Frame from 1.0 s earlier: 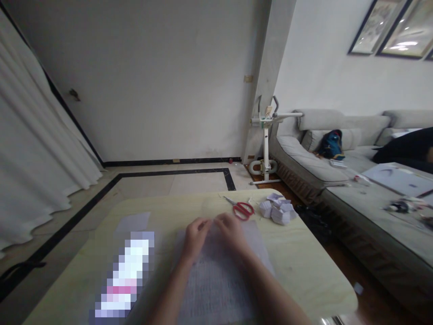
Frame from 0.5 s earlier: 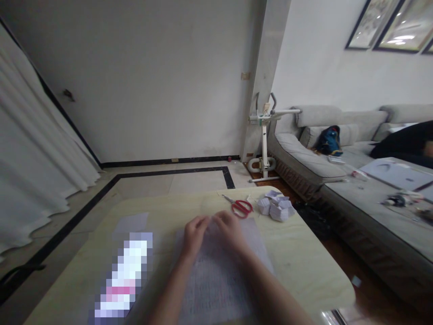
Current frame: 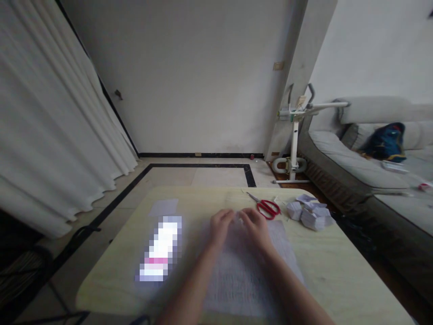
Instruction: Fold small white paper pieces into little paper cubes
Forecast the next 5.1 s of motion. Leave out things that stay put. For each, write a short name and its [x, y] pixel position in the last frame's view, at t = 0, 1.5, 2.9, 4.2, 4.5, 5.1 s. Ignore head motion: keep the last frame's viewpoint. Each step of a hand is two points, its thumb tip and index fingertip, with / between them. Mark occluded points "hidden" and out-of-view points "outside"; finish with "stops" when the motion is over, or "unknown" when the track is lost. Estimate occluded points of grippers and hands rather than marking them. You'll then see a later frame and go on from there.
left hand: [235, 212]/[236, 213] [236, 213]/[237, 214] [236, 212]/[232, 223] [231, 212]/[232, 220] [237, 213]/[235, 221] [239, 215]/[239, 218]

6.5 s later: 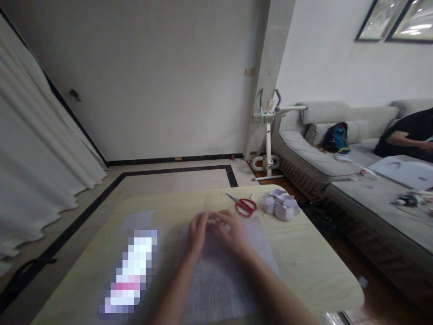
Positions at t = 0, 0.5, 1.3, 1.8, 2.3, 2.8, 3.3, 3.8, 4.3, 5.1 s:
small folded white paper piece: [212, 220] [214, 220] [218, 218] [221, 216] [219, 217] [223, 215] [220, 215] [230, 216] [284, 193] [286, 212]
left hand: [208, 213]/[213, 214] [211, 216]/[209, 208] [219, 218]/[218, 216] [219, 219]/[220, 215] [216, 218]/[217, 217] [219, 220]/[221, 215] [219, 220]/[219, 216] [222, 223]/[226, 218] [216, 218]/[219, 215] [216, 219]/[220, 220]
right hand: [218, 222]/[210, 215] [222, 220]/[216, 218] [219, 218]/[219, 218] [221, 217]/[219, 218] [219, 220]/[217, 225] [221, 218]/[217, 220] [220, 218]/[219, 220] [228, 218]/[227, 220] [286, 198]/[287, 200] [291, 223]/[290, 227]

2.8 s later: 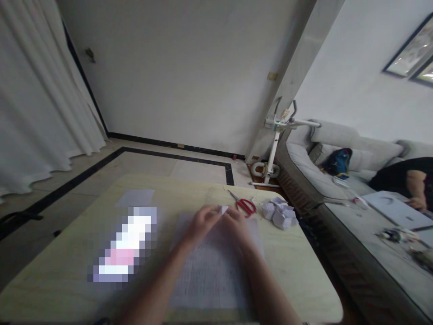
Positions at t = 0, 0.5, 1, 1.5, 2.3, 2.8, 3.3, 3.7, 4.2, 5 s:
small folded white paper piece: [224, 210] [222, 209] [231, 212] [286, 202] [283, 221] [259, 216] [236, 204] [233, 210] [231, 212] [228, 213]
white paper cube: [282, 219] [282, 219] [282, 219] [282, 219] [280, 223] [252, 215] [212, 206] [213, 209] [217, 213] [216, 213]
left hand: [220, 214]/[222, 209] [220, 214]/[219, 210] [223, 218]/[227, 213] [218, 212]/[220, 209] [218, 212]/[220, 214] [225, 217]/[225, 212] [211, 203]/[214, 202] [218, 209]/[217, 206] [221, 213]/[220, 212] [220, 213]/[218, 207]
right hand: [221, 213]/[217, 213] [221, 212]/[219, 214] [229, 214]/[228, 215] [287, 207]/[288, 209] [287, 231]/[285, 235] [256, 220]/[254, 222] [231, 209]/[229, 214] [231, 216]/[232, 220] [231, 217]/[232, 221] [228, 218]/[228, 221]

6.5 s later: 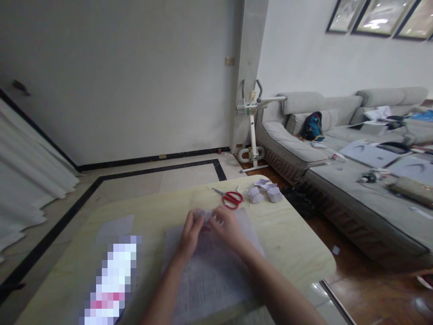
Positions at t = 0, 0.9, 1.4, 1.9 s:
left hand: [202, 216]/[204, 213] [198, 214]/[198, 211] [194, 212]/[197, 211] [195, 213]/[200, 210]
right hand: [211, 218]/[212, 223] [211, 215]/[208, 212] [213, 219]/[207, 216] [208, 228]/[199, 220]

